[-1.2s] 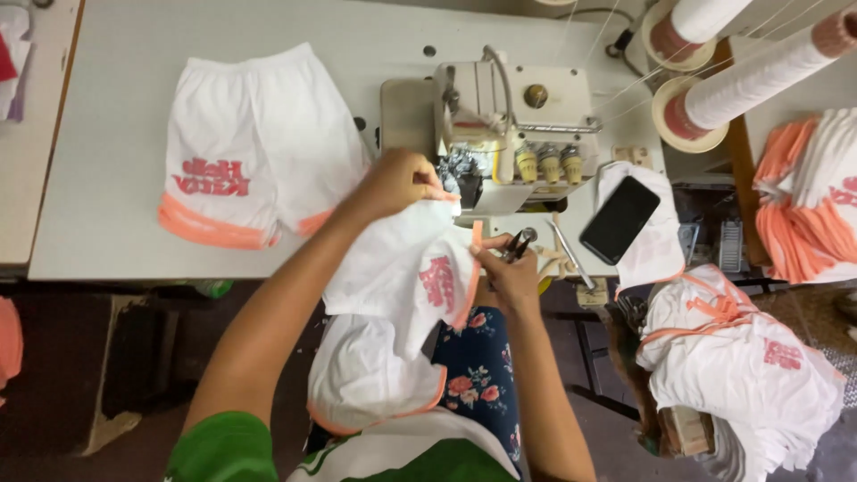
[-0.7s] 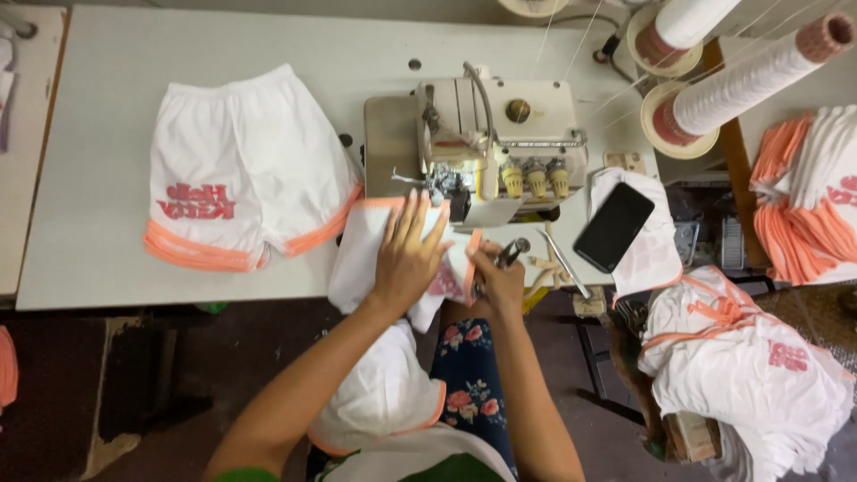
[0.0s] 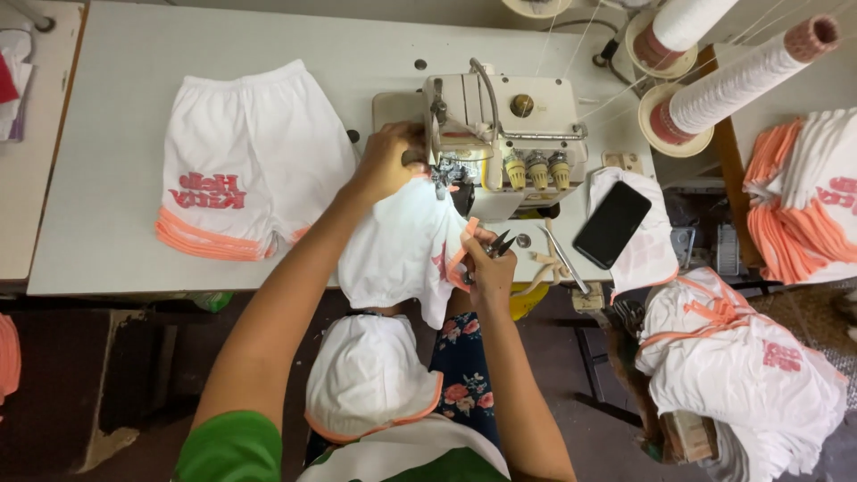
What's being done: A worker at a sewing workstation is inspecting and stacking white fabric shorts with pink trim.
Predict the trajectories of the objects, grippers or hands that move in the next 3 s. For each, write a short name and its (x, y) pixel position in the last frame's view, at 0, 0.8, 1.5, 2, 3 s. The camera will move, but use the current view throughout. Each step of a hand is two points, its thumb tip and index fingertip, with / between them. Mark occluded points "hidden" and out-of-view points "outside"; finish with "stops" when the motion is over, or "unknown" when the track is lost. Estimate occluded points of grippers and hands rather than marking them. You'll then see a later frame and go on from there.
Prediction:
white shorts with pink trim: (406, 246) (422, 241) (394, 161) (379, 138) (356, 146)
black thread snips: (498, 246) (501, 240) (481, 236) (488, 251) hidden
left hand: (426, 169)/(425, 149) (431, 221)/(410, 198) (393, 237)/(416, 223) (381, 174)/(364, 163) (438, 235)/(424, 188)
right hand: (464, 238)/(469, 235) (471, 230)/(468, 235) (446, 225)/(448, 239) (456, 231)/(462, 256) unknown

